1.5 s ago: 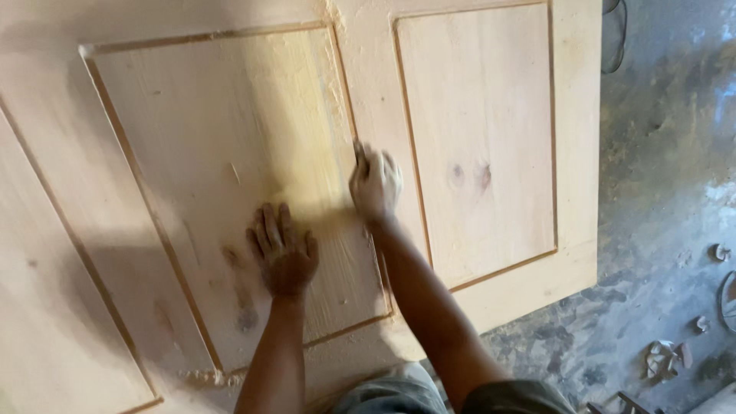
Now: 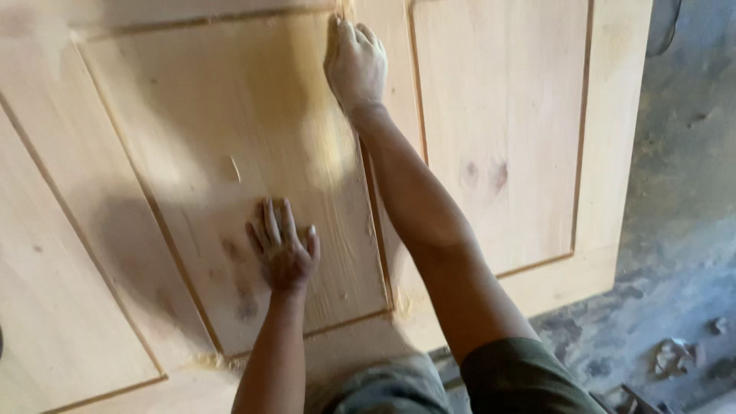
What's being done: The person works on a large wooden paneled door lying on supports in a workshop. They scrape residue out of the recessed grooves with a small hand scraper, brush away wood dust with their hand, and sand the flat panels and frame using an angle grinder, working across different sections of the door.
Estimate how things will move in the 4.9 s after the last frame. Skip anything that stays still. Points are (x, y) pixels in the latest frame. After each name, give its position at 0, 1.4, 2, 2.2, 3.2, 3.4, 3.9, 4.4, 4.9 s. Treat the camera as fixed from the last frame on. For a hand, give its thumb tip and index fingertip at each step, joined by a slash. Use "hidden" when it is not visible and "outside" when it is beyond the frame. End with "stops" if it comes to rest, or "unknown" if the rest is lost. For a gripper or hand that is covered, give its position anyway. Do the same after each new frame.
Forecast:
small metal hand scraper: (338, 20) (376, 206) (345, 29) (355, 92) (379, 201) (393, 272) (377, 282) (229, 316) (227, 316)
left hand: (310, 227)/(281, 201) (310, 214)/(281, 187) (313, 226)/(287, 200) (315, 227)/(289, 200) (316, 208)/(284, 183) (321, 204)/(289, 175) (297, 303)/(272, 278) (236, 327)/(234, 327) (233, 322)/(223, 318)
right hand: (332, 29)/(335, 26) (375, 205)/(373, 206) (341, 28)/(343, 39) (350, 79)/(349, 84) (381, 213)/(379, 216) (392, 270)/(392, 280) (376, 290)/(376, 292) (284, 224)/(278, 214) (307, 189)/(305, 174)

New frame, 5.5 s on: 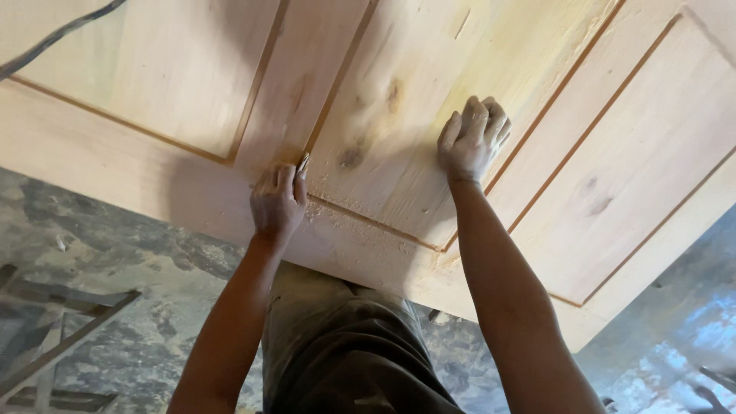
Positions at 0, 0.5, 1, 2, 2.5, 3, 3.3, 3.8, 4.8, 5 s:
small metal hand scraper: (302, 163) (320, 127) (349, 68) outside outside outside outside outside outside outside
left hand: (301, 173)/(293, 177) (322, 140)/(320, 141) (342, 84)/(343, 82) outside outside outside outside outside outside outside
right hand: (458, 118)/(472, 101) (460, 122)/(474, 105) (459, 125)/(474, 108) (456, 128)/(474, 112) stops

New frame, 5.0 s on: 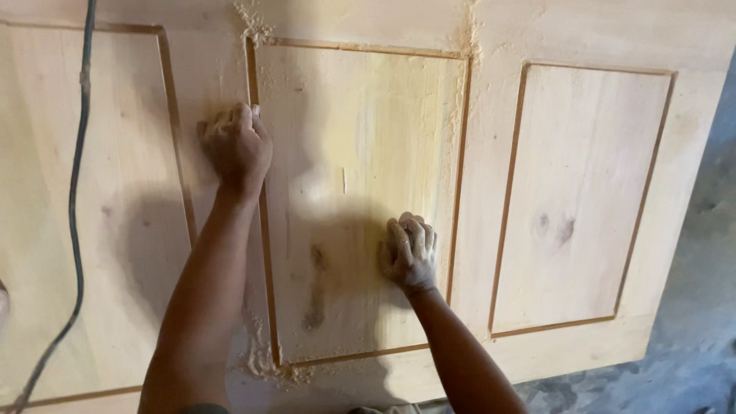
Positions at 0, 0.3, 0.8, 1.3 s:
small metal hand scraper: (254, 113) (251, 67) (261, 150) hidden
left hand: (253, 87)/(253, 96) (248, 64)/(247, 67) (261, 154)/(261, 163) (258, 117)/(258, 118)

